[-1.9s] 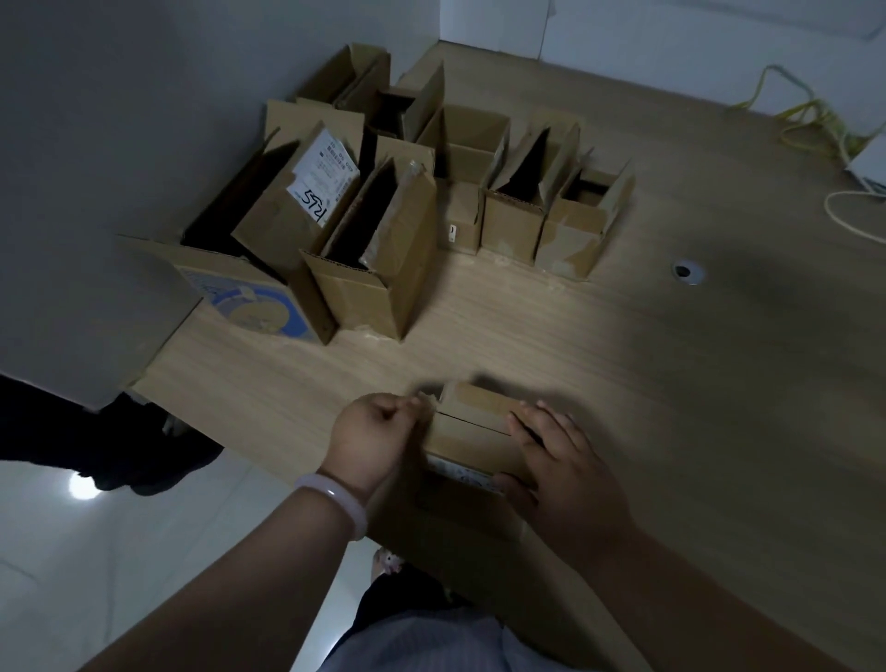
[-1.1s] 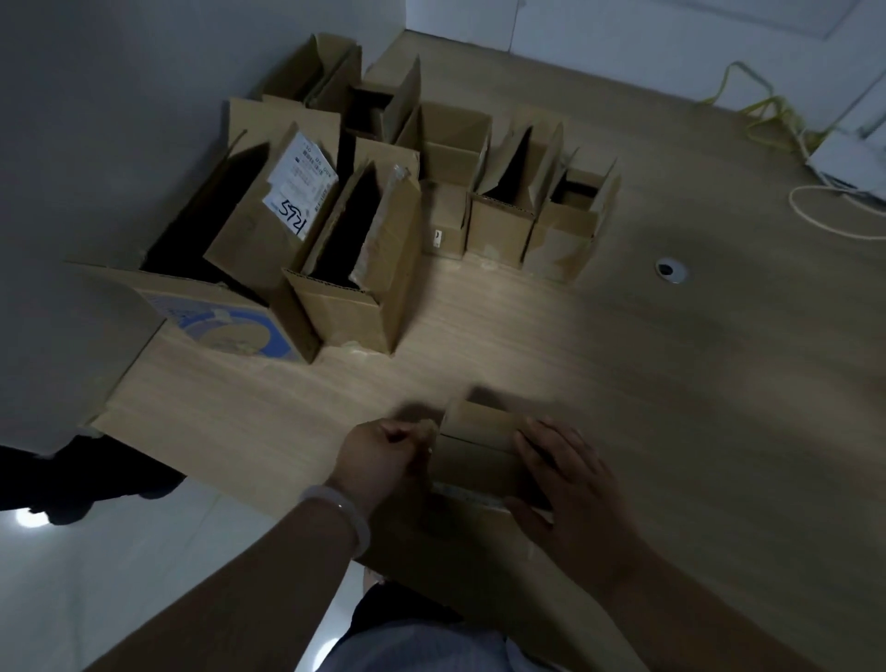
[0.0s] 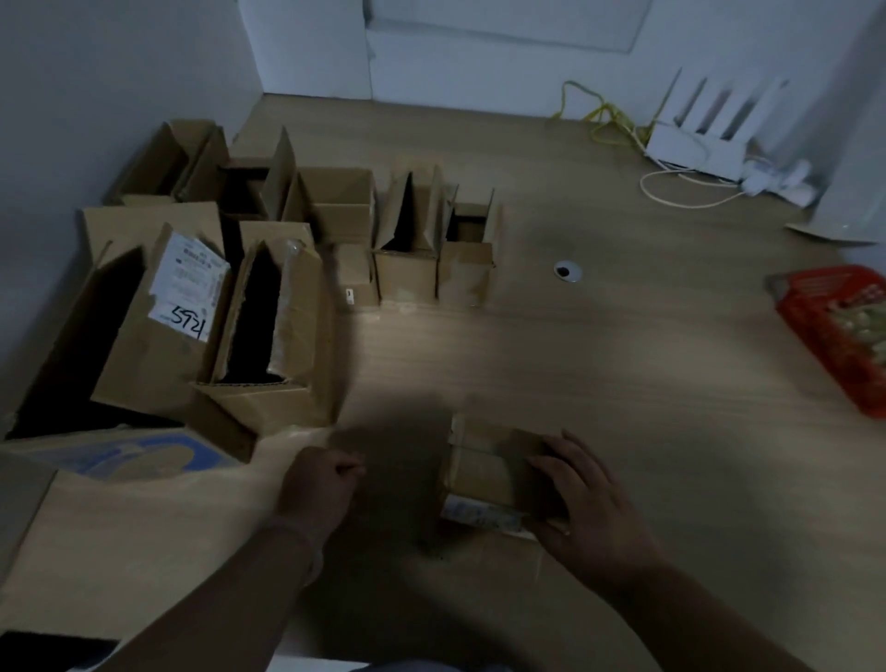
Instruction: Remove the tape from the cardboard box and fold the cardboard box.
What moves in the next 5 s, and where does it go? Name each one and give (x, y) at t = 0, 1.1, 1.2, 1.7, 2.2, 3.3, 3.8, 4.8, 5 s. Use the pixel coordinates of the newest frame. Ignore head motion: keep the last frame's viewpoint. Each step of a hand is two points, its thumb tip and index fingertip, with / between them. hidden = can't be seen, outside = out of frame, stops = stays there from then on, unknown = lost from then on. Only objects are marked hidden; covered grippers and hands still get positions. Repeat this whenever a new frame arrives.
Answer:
small brown cardboard box: (498, 485) (555, 522) (558, 522) (551, 478) (565, 444) (554, 491) (551, 489) (561, 526) (575, 539)
left hand: (360, 463)/(359, 453) (523, 490)/(513, 485) (529, 497)/(502, 491) (541, 485)/(489, 413) (500, 443)/(478, 367) (556, 526)/(541, 462) (551, 514)/(516, 460) (516, 547)/(459, 507) (522, 558)/(486, 517)
right hand: (526, 526)/(531, 462) (583, 487)/(595, 508) (588, 488)/(587, 501) (558, 489)/(572, 428) (605, 445)/(607, 382) (608, 505)/(614, 448) (563, 512)/(576, 456) (613, 543)/(647, 522) (626, 563)/(641, 556)

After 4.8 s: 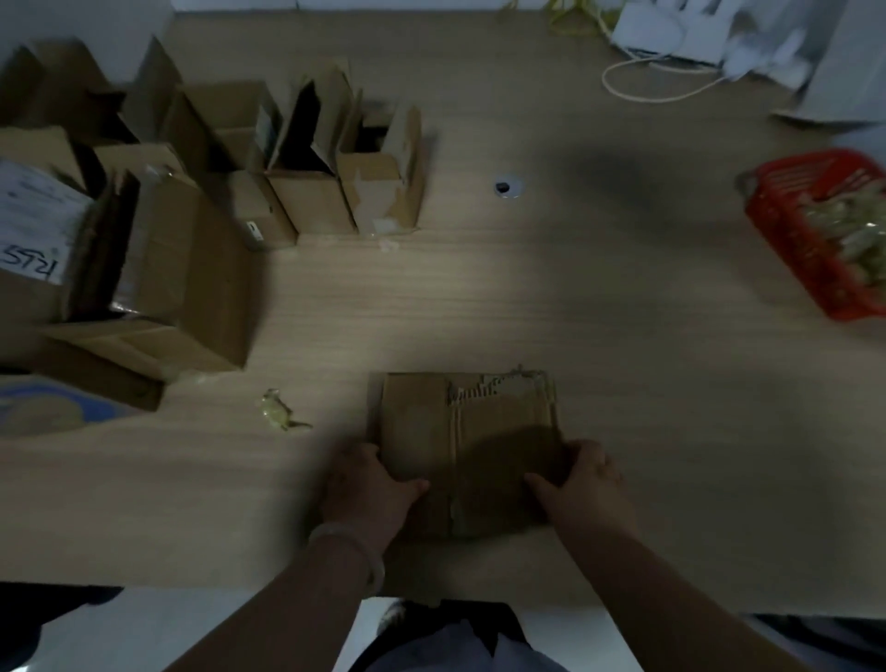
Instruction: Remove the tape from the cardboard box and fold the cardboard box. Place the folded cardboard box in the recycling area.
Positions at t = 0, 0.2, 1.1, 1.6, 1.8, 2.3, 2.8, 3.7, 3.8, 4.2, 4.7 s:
small brown cardboard box: (468, 454) (476, 458) outside hidden hidden outside outside outside outside outside hidden
left hand: (427, 478)/(375, 443) (424, 488)/(391, 450) outside unknown
right hand: (528, 469)/(570, 447) (532, 488)/(556, 480) unknown

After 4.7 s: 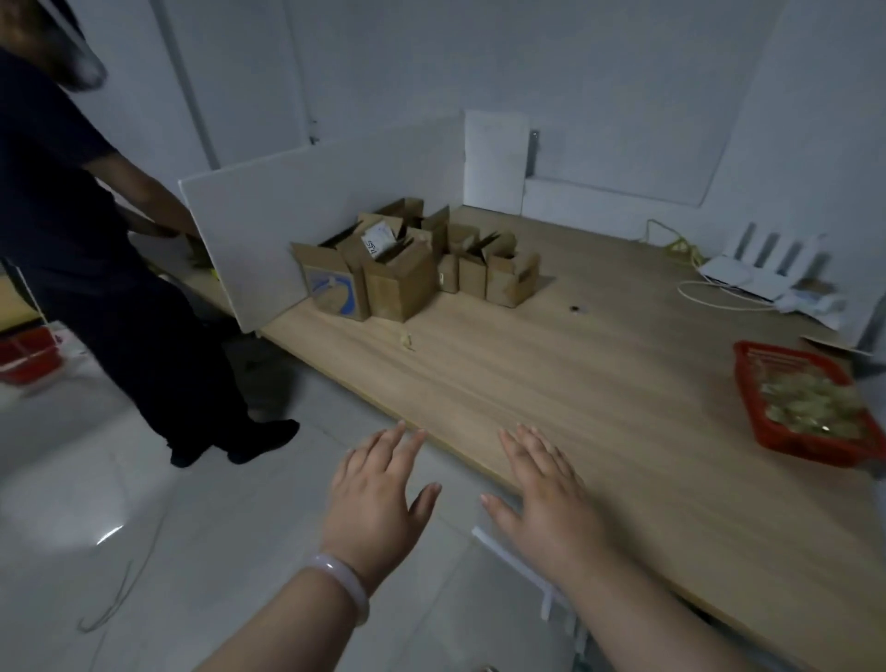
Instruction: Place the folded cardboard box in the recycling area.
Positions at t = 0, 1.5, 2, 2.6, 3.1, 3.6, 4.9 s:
medium brown cardboard box: (401, 278) (401, 278) (418, 287) (422, 300) (481, 306) (535, 337) (544, 399)
left hand: (436, 495)/(417, 441) (385, 278)/(377, 250) (389, 262)/(369, 247) (388, 279)/(374, 265) (430, 262)/(429, 245) (480, 286)/(478, 276) (500, 334)/(498, 328)
right hand: (483, 486)/(504, 419) (407, 253)/(389, 241) (396, 266)/(395, 262) (431, 269)/(434, 247) (496, 275)/(503, 258) (560, 318)/(564, 309) (567, 357)/(592, 359)

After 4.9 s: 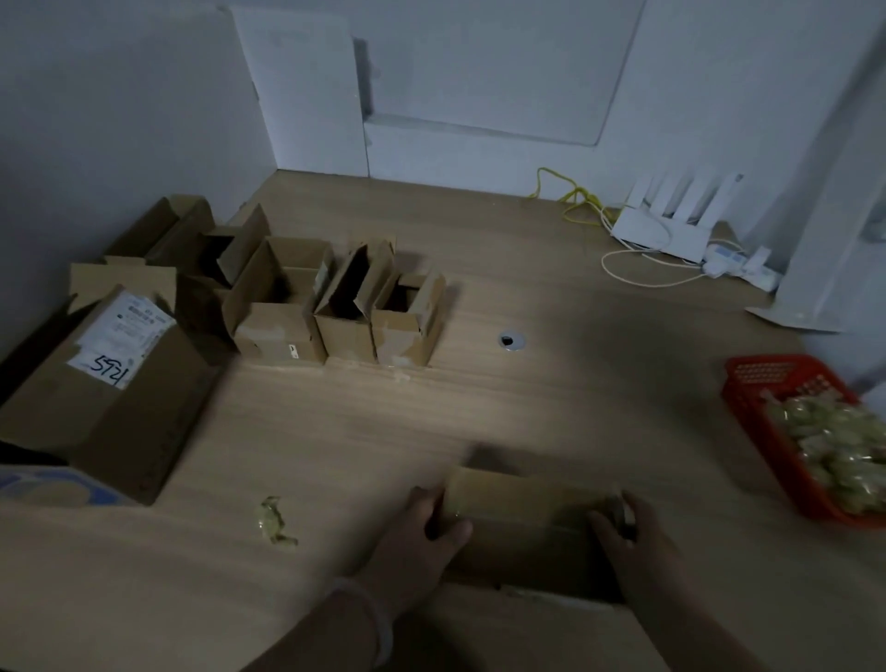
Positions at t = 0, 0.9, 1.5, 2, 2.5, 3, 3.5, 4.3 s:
medium brown cardboard box: (532, 533) (510, 543) (510, 540) (512, 540) (512, 540) (505, 534) (511, 534) (497, 534)
long strip of clear packing tape: (533, 524) (511, 532) (511, 534) (510, 533) (436, 517) (420, 509) (429, 507) (470, 513)
left hand: (469, 525)/(450, 488) (429, 487)/(432, 478) (430, 473)/(435, 482) (437, 490)/(426, 478) (416, 537)/(416, 561) (411, 550)/(409, 558) (421, 522)/(423, 526) (448, 494)/(450, 435)
right hand: (588, 521)/(615, 497) (470, 585)/(483, 508) (470, 584)/(481, 502) (471, 587)/(479, 502) (469, 583)/(482, 505) (459, 573)/(477, 498) (460, 573)/(476, 499) (489, 565)/(484, 485)

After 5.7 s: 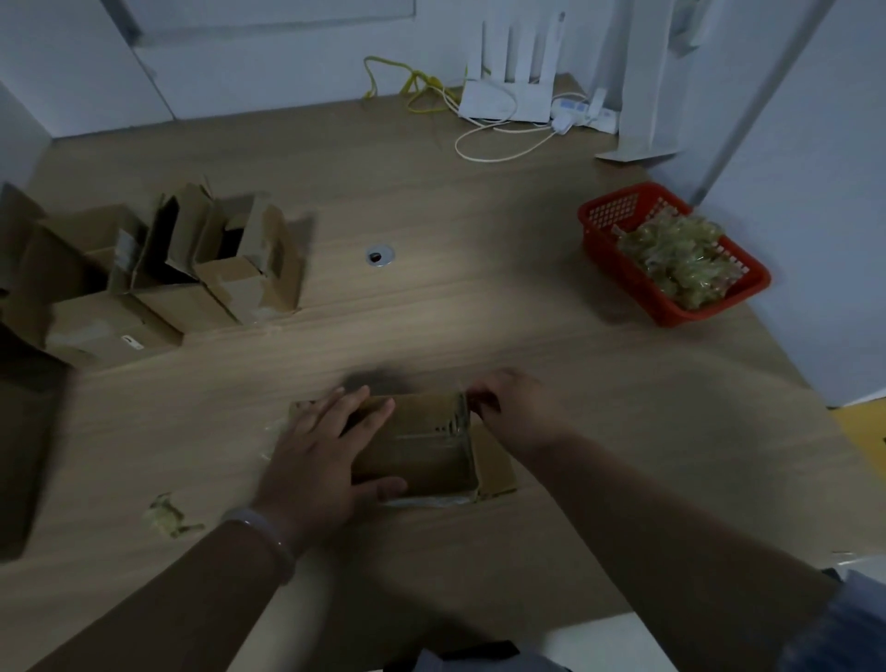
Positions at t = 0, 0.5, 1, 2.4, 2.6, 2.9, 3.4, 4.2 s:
long strip of clear packing tape: (436, 432) (446, 429) (450, 428) (451, 426) (452, 425) (467, 440) (463, 436) (466, 432)
left hand: (402, 480)/(387, 391) (412, 465)/(388, 392) (412, 464)/(387, 395) (414, 462)/(385, 387) (414, 460)/(386, 385) (415, 460)/(385, 387) (414, 462)/(387, 385) (417, 448)/(384, 376)
right hand: (472, 400)/(462, 398) (469, 395)/(468, 397) (465, 401)/(467, 401) (463, 415)/(454, 405) (464, 429)/(458, 397) (478, 469)/(481, 472) (478, 464)/(490, 470) (487, 460)/(498, 476)

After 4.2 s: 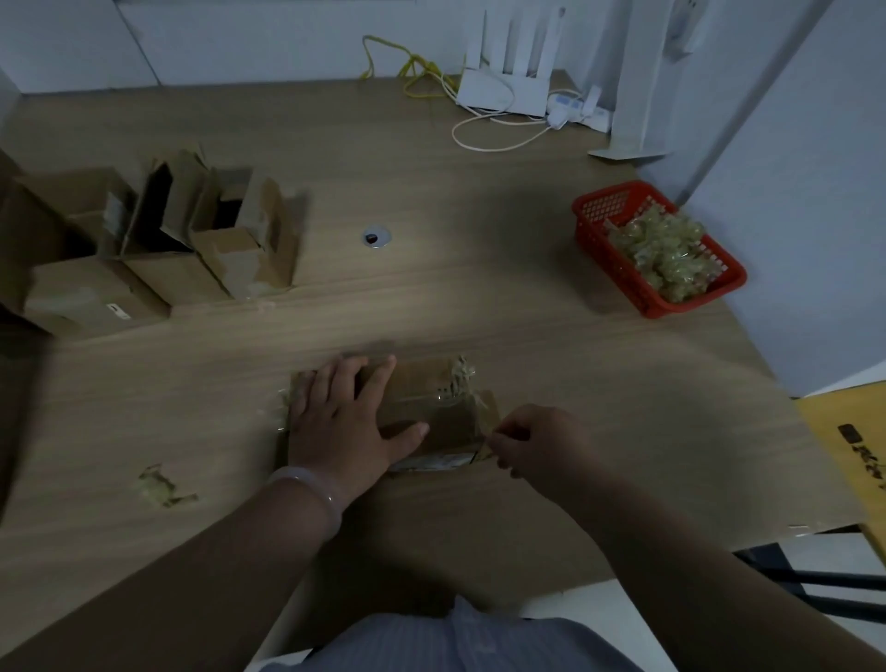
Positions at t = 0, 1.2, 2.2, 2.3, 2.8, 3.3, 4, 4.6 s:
long strip of clear packing tape: (471, 405) (457, 395) (408, 384) (405, 381) (400, 391) (398, 404) (367, 409) (369, 414)
left hand: (421, 420)/(388, 351) (422, 424)/(390, 352) (402, 400)/(396, 391) (396, 400)/(391, 391) (389, 412)/(392, 407) (404, 412)/(387, 399) (358, 402)/(349, 401) (364, 407)/(356, 405)
right hand: (487, 434)/(498, 449) (466, 391)/(469, 397) (420, 399)/(413, 386) (422, 402)/(414, 381) (432, 423)/(427, 370) (428, 427)/(418, 372) (426, 421)/(410, 377) (403, 436)/(392, 373)

